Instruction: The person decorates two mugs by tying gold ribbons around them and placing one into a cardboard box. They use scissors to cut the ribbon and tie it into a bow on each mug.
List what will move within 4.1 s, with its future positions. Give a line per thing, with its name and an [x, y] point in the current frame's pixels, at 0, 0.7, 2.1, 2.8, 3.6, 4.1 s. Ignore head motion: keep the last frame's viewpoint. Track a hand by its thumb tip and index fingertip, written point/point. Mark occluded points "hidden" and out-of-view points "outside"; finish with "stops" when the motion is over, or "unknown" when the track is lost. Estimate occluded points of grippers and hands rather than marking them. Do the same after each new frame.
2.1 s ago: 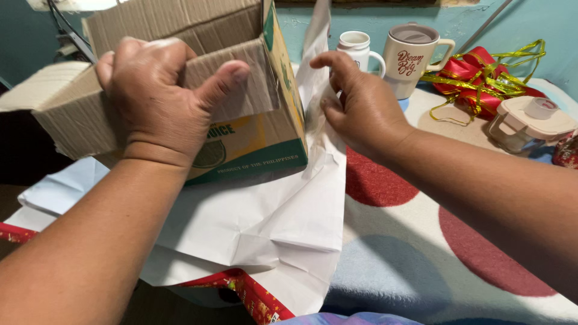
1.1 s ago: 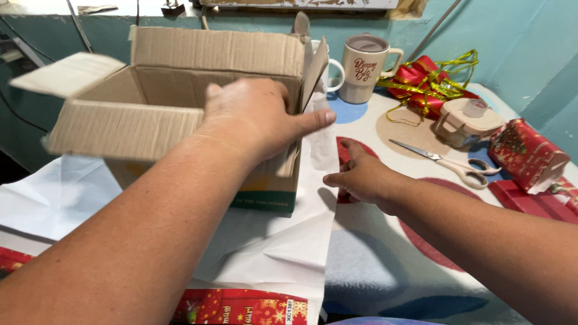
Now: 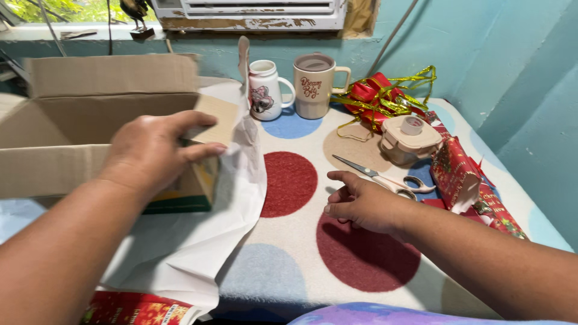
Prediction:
open cardboard juice box: [99, 144] [125, 151] stops
white raccoon mug: [265, 91] [265, 91] [273, 94] [313, 156] [349, 143] [355, 162]
beige Dream Big mug: [313, 87] [313, 87] [330, 101] [347, 103] stops
left hand: [224, 154]/[210, 125] [297, 161]/[295, 137] [285, 94]/[261, 64] [330, 146]/[293, 116] [312, 124]/[353, 142] [322, 141]/[351, 158]
right hand: [325, 210]/[328, 178] [310, 139]/[320, 110] [359, 95]/[356, 107] [341, 165]/[343, 154] [400, 129]/[383, 145] [394, 147]/[379, 160]

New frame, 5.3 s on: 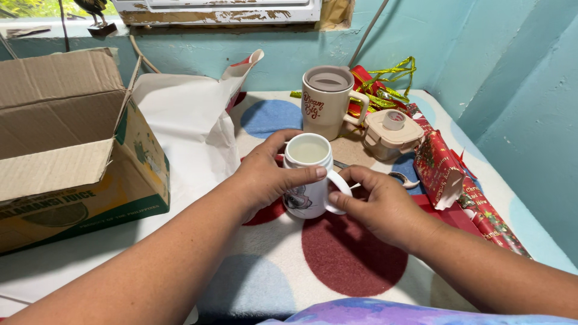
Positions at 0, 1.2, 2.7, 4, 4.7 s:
white raccoon mug: [307, 178] [299, 157] [299, 167] stops
gold ribbon strand: hidden hidden [382, 72] [435, 165] [375, 138]
left hand: [322, 176]/[300, 136] [338, 135]/[302, 116] [337, 148]/[323, 123] [394, 245]/[389, 261] [312, 156]/[312, 182]
right hand: [335, 200]/[332, 191] [341, 130]/[331, 114] [413, 47]/[403, 43] [486, 99]/[480, 93] [453, 114]/[454, 107]

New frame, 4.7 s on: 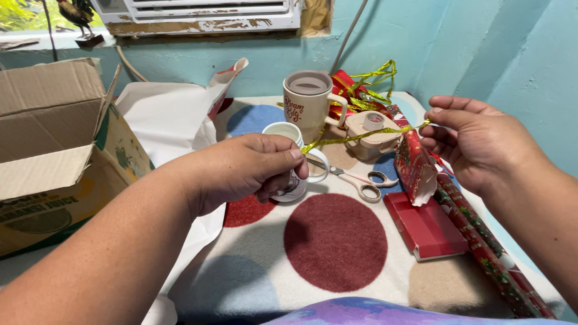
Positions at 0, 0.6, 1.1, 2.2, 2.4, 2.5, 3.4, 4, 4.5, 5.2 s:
gold ribbon strand: [361, 136] [353, 115] [326, 139] [282, 124] [277, 129] [277, 129] [316, 150] [299, 182] [301, 176] [298, 161]
left hand: [299, 155]/[300, 180] [330, 94]/[319, 72] [301, 106]/[300, 114] [236, 114]/[237, 115] [210, 128]/[217, 135] [209, 128]/[217, 133] [270, 165]/[270, 169] [296, 177]/[296, 180] [302, 173]/[305, 176] [306, 184]/[301, 185]
right hand: [436, 112]/[437, 105] [359, 98]/[360, 77] [332, 161]/[322, 150] [316, 115]/[316, 123] [323, 125]/[322, 131] [322, 126]/[322, 132] [333, 170]/[329, 168] [327, 194]/[315, 178] [319, 203]/[312, 192] [300, 172]/[300, 175]

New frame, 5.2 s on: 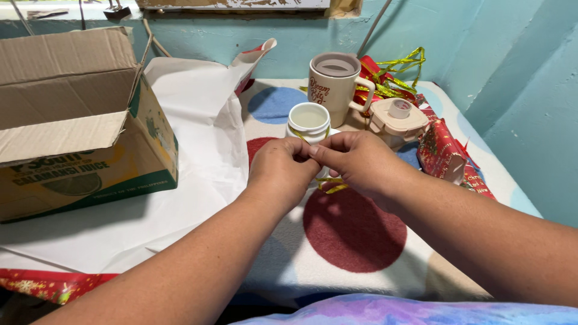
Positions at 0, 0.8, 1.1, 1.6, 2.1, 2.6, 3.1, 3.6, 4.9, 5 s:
gold ribbon strand: [312, 140] [307, 151] [307, 153] [311, 151] [312, 147] [319, 151] [319, 151] [316, 143] [321, 139] [321, 139]
left hand: [319, 164]/[313, 165] [300, 145]/[302, 153] [303, 143]/[301, 153] [311, 147]/[309, 155] [314, 152]/[308, 156] [321, 155]/[313, 158] [317, 150]/[312, 153] [325, 151]/[323, 149] [291, 142]/[292, 153] [290, 142]/[292, 154]
right hand: [313, 151]/[312, 155] [322, 165]/[316, 160] [323, 168]/[322, 161] [314, 155]/[319, 161] [321, 145]/[322, 142] [326, 144]/[331, 134] [332, 140]/[333, 127] [332, 140]/[327, 141] [382, 114]/[375, 117] [375, 129]/[371, 134]

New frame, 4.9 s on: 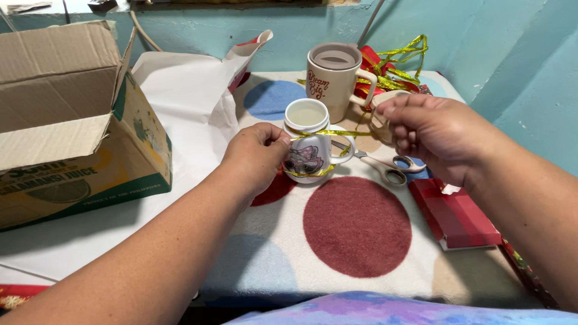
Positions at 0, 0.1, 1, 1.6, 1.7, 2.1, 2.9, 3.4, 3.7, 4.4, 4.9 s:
gold ribbon strand: [321, 134] [322, 133] [322, 133] [321, 132] [318, 132] [318, 133] [307, 136] [304, 134] [313, 141] [322, 140] [328, 133]
left hand: [290, 136]/[291, 148] [290, 136]/[292, 149] [286, 133]/[288, 146] [287, 132]/[292, 145] [287, 130]/[296, 138] [294, 139]/[301, 144] [254, 128]/[254, 137] [284, 122]/[299, 122] [291, 133]/[300, 137] [308, 134]/[311, 140] [317, 142]/[324, 136]
right hand: [384, 106]/[378, 109] [378, 122]/[373, 127] [364, 138]/[366, 143] [371, 129]/[365, 142] [372, 128]/[369, 140] [375, 123]/[369, 131] [366, 133]/[360, 138] [363, 118]/[349, 115] [365, 118]/[349, 119] [342, 129]/[335, 132] [334, 135]/[331, 130]

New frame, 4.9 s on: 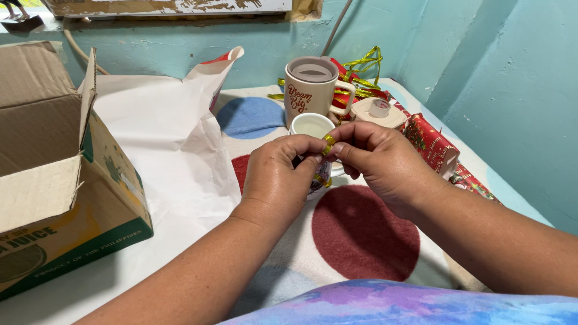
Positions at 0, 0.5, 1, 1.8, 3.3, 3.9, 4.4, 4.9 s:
left hand: [319, 157]/[325, 150] [324, 162]/[325, 156] [327, 164]/[321, 151] [321, 159]/[311, 156] [328, 161]/[319, 157] [316, 149]/[307, 152] [319, 151]/[311, 158] [322, 158]/[312, 160]
right hand: [334, 149]/[328, 143] [335, 151]/[331, 146] [330, 157]/[326, 156] [346, 136]/[345, 127] [332, 162]/[326, 167] [325, 162]/[322, 160] [331, 160]/[329, 151] [336, 161]/[336, 149]

